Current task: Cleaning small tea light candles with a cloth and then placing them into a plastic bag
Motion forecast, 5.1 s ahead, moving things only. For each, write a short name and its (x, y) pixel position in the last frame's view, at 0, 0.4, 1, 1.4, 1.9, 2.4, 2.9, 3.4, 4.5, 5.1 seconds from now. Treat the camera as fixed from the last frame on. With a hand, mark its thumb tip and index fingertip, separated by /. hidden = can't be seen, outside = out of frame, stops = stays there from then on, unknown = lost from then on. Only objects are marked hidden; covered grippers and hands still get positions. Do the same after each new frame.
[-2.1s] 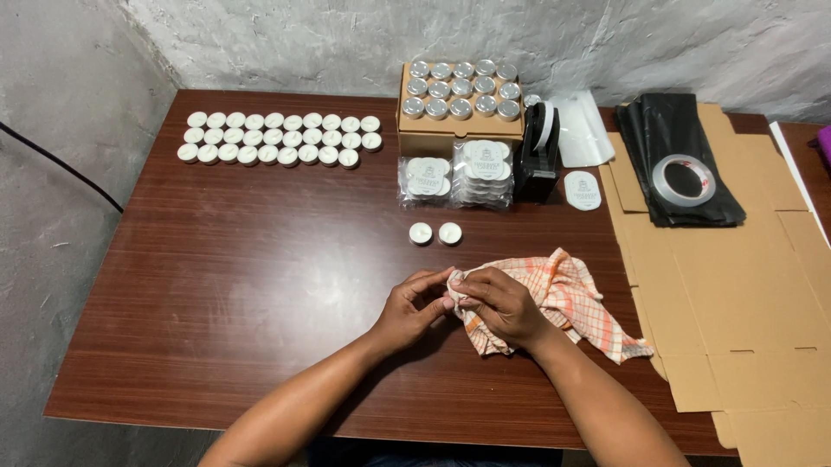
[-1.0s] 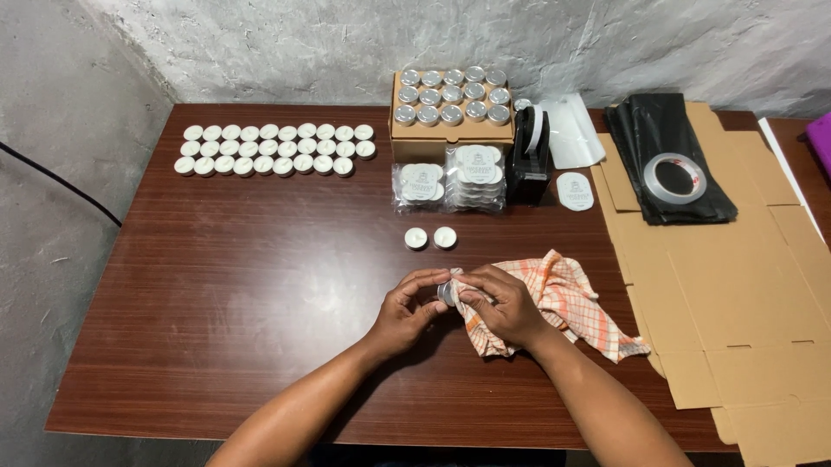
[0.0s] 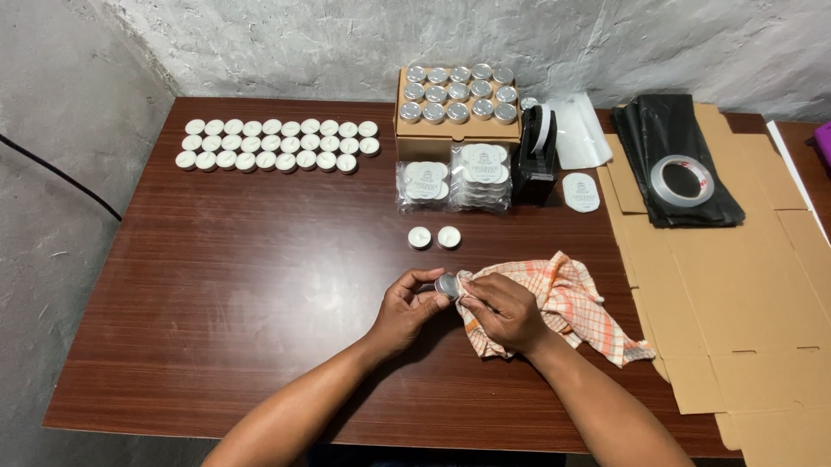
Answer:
white tea light candle: (447, 285) (447, 287) (452, 292) (453, 294) (457, 299) (450, 301) (447, 292) (447, 287) (420, 265) (393, 244)
left hand: (446, 300)/(442, 272) (448, 300)/(439, 275) (452, 304)/(447, 281) (453, 308)/(453, 285) (454, 307)/(453, 276) (448, 308)/(454, 280) (445, 302)/(449, 272) (444, 304)/(442, 279) (423, 281)/(412, 248) (397, 256)/(385, 226)

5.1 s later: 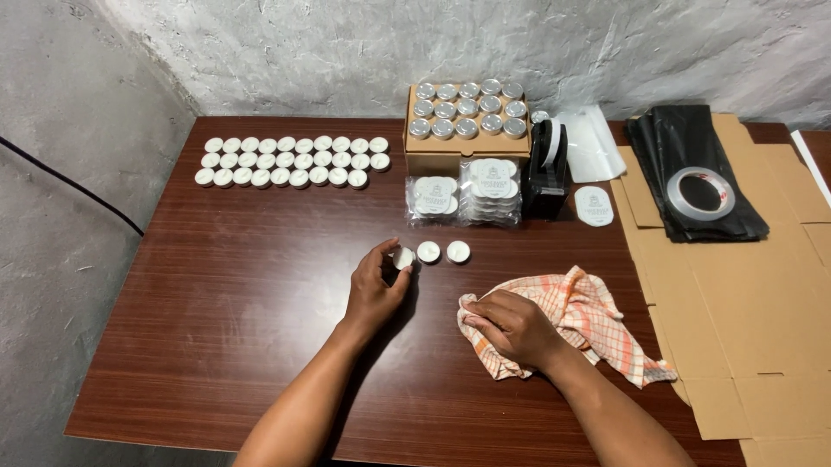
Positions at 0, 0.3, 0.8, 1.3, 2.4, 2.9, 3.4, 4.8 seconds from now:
orange and white checked cloth: (566, 315) (566, 315) (572, 317) (577, 321) stops
white tea light candle: (357, 178) (357, 178) (357, 178) (357, 178) (357, 178) (357, 179) (358, 179) (355, 229)
left hand: (407, 270)/(395, 241) (404, 264)/(394, 235) (404, 267)/(392, 237) (402, 272)/(389, 236) (368, 192)/(346, 174) (366, 189)/(349, 176) (367, 188)/(351, 177) (360, 236)/(346, 224)
right hand: (466, 317)/(463, 307) (466, 317)/(462, 309) (477, 312)/(474, 304) stops

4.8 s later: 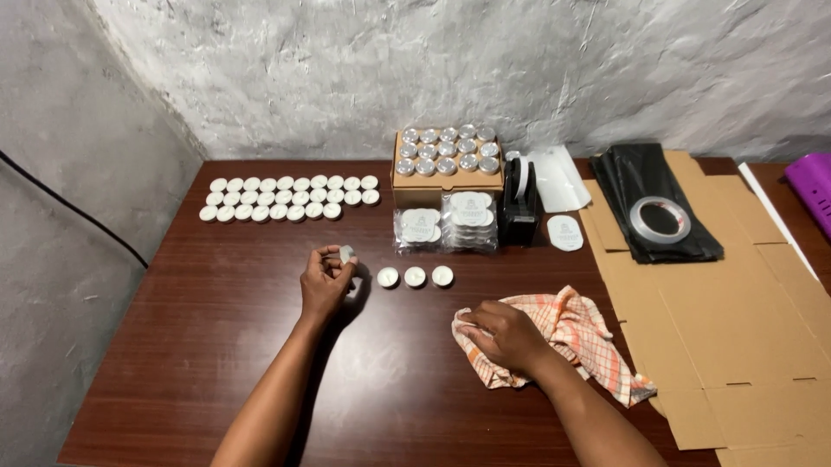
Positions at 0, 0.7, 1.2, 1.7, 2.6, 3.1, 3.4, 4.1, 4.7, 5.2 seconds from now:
orange and white checked cloth: (556, 333) (550, 327) (542, 326) (526, 323) stops
white tea light candle: (347, 254) (412, 297) (435, 321) (440, 325) (442, 327) (441, 327) (439, 325) (437, 318) (439, 319) (443, 323)
left hand: (351, 261)/(339, 252) (415, 310)/(405, 287) (436, 338)/(432, 310) (440, 340)/(438, 311) (444, 344)/(443, 312) (445, 340)/(448, 316) (445, 337)/(448, 311) (439, 334)/(433, 307) (444, 335)/(437, 307) (447, 341)/(442, 306)
right hand: (462, 328)/(460, 321) (467, 327)/(463, 319) (463, 327)/(455, 319) (449, 337)/(442, 328) (452, 331)/(443, 322) (456, 327)/(448, 314) (458, 326)/(450, 313) (454, 327)/(450, 319) (451, 333)/(447, 324) (453, 330)/(442, 321)

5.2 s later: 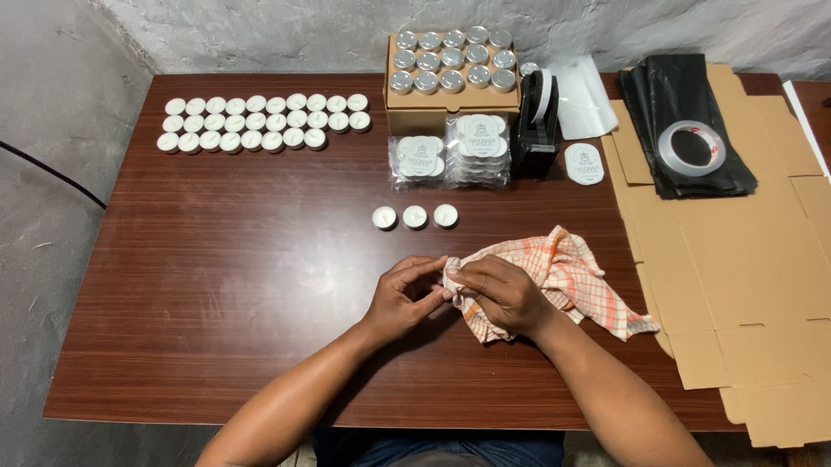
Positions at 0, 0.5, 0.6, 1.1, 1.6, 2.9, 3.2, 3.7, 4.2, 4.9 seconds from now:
right hand: (460, 284)/(448, 274) (464, 275)/(453, 264) (465, 275)/(454, 262) (464, 272)/(453, 257) (463, 276)/(455, 263) (459, 287)/(451, 275) (459, 290)/(449, 277) (463, 277)/(453, 267) stops

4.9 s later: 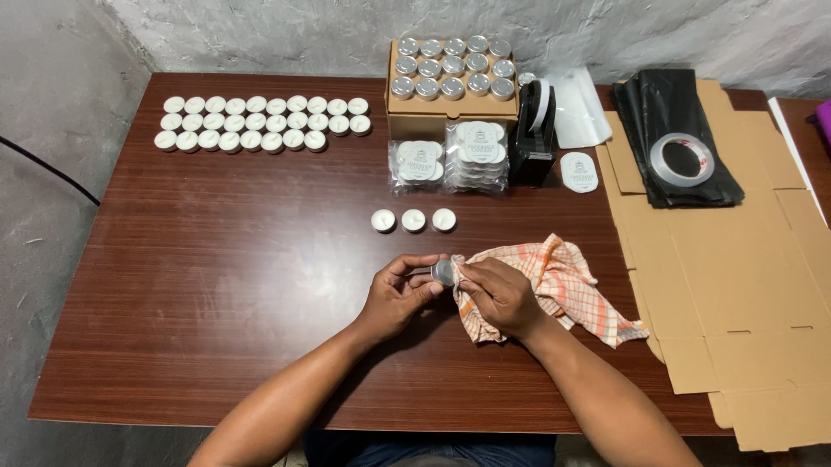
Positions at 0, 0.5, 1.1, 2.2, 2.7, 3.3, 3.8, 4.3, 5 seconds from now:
right hand: (460, 280)/(454, 267) (457, 289)/(449, 275) (457, 294)/(440, 280) (459, 275)/(447, 263) (457, 282)/(451, 269) (460, 287)/(454, 274) (454, 294)/(446, 284) (456, 291)/(444, 280) (460, 281)/(450, 265)

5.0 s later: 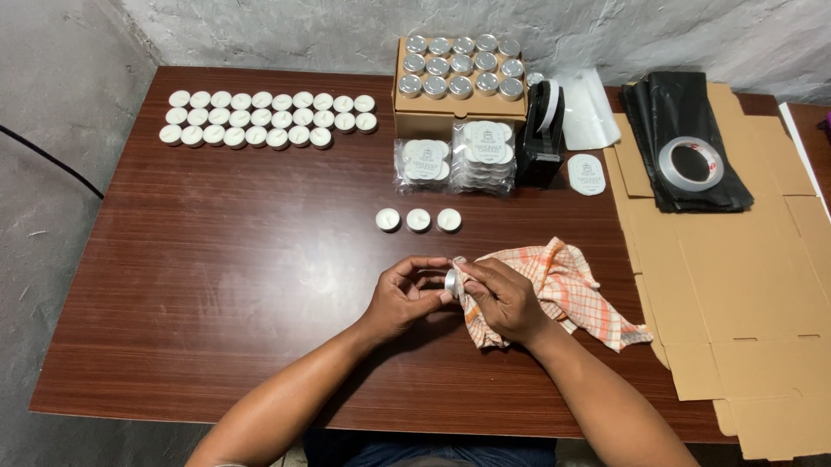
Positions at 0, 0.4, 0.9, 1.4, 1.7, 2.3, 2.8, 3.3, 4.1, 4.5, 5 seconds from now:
right hand: (465, 281)/(456, 265) (464, 284)/(455, 269) (460, 285)/(457, 271) (460, 287)/(454, 277) (458, 289)/(451, 277) (462, 286)/(449, 276) (466, 278)/(453, 267) (466, 278)/(454, 264) (461, 287)/(458, 273) (460, 291)/(456, 280) (459, 294)/(451, 282)

